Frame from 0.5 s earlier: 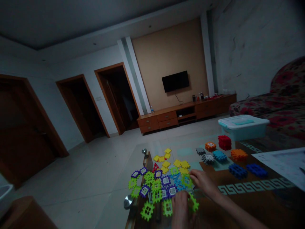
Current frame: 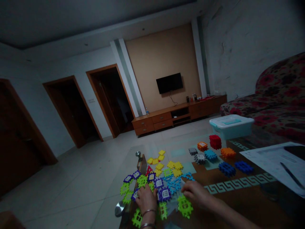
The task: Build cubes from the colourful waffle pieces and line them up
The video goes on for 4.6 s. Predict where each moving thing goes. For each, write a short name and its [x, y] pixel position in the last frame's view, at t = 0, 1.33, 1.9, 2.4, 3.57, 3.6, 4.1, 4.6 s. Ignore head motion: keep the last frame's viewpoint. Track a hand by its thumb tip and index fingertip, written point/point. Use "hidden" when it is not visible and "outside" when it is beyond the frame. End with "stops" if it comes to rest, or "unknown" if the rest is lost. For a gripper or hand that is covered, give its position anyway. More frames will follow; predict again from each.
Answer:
green waffle piece: [167, 172] [181, 173] [184, 196] [185, 183] [186, 195] [186, 196] hidden hidden
left hand: [151, 190]/[149, 189] [183, 216]/[181, 187] [184, 221]/[176, 188] [179, 192]/[173, 182] [179, 204]/[175, 186] [182, 210]/[177, 188] [184, 215]/[177, 188] [185, 220]/[177, 185]
right hand: [187, 194]/[183, 196] [183, 173]/[179, 167] [185, 198]/[182, 189] [186, 181]/[185, 175] [188, 190]/[184, 185] [188, 192]/[184, 186] [193, 214]/[179, 194] [192, 213]/[178, 188]

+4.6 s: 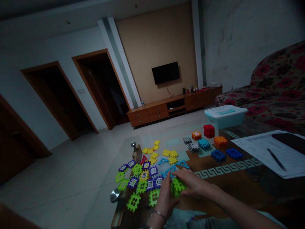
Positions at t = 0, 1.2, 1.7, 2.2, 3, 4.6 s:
green window waffle piece: [154, 197] [157, 204] [177, 181] hidden hidden hidden
green window waffle piece: [134, 202] hidden [163, 180] [169, 175] hidden hidden
right hand: [183, 197]/[171, 176] [158, 205]/[158, 201] [176, 179]/[174, 175] [173, 188]/[165, 170] [180, 198]/[170, 185] [183, 200]/[170, 181]

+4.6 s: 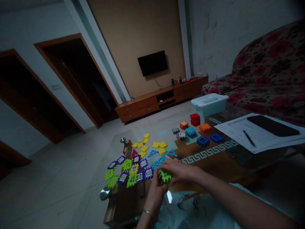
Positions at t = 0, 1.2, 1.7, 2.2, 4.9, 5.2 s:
green waffle piece stack: [165, 176] [186, 147] stops
right hand: [171, 187]/[158, 172] [191, 154]/[180, 143] [166, 166]/[158, 163] [130, 169]/[127, 168] [155, 187]/[151, 183] [160, 174]/[156, 171]

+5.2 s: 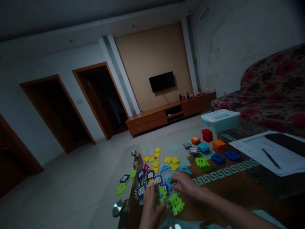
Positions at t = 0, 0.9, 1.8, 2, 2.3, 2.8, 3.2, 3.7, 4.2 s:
bunch of green waffle pieces: [176, 204] [177, 199] [178, 198] [178, 200] [178, 200] [202, 158] hidden hidden hidden
left hand: [160, 201]/[157, 186] [177, 216]/[172, 193] [178, 212]/[174, 187] [180, 211]/[174, 187] [178, 211]/[173, 188] [197, 168]/[193, 153] [202, 164]/[201, 150] [204, 167]/[203, 153] [206, 166]/[204, 150]
right hand: [175, 191]/[170, 187] [187, 208]/[180, 200] [187, 205]/[180, 198] [186, 206]/[180, 199] [188, 189]/[181, 182] [212, 159]/[205, 157] [213, 165]/[207, 162] unknown

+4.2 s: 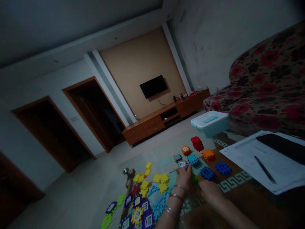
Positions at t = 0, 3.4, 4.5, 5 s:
bunch of green waffle pieces: [107, 221] outside outside [213, 176]
right hand: [206, 190]/[200, 192] outside [182, 192]/[175, 190] [200, 168]/[194, 167]

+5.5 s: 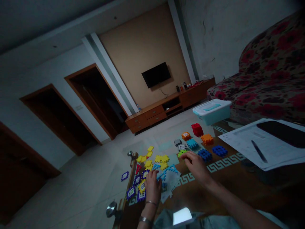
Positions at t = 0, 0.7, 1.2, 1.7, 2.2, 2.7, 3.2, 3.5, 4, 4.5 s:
purple picture waffle piece: [142, 195] [142, 198] [148, 196] [163, 201] [166, 198] [158, 203] [156, 206] stops
purple picture waffle piece: [131, 192] [131, 192] [132, 192] [148, 196] [150, 198] [157, 198] hidden hidden hidden hidden
purple picture waffle piece: [152, 179] [152, 179] [152, 179] [152, 179] [152, 179] [152, 179] [152, 179] [151, 180] [151, 185] [157, 199]
purple picture waffle piece: hidden [136, 181] [136, 181] [136, 181] [136, 181] [136, 181] [136, 181] [135, 179] [137, 190] [143, 194]
left hand: [158, 180]/[159, 172] [127, 190]/[130, 184] [132, 198]/[134, 189] [148, 203]/[148, 187] [150, 208]/[151, 191] [158, 215]/[152, 187] [144, 192]/[142, 183] [141, 187]/[141, 180] [137, 193]/[135, 186] [144, 199]/[142, 184]
right hand: [186, 159]/[180, 161] [151, 201]/[149, 195] [158, 208]/[156, 193] [160, 200]/[157, 197] [165, 196]/[159, 188] [156, 193]/[152, 191] unknown

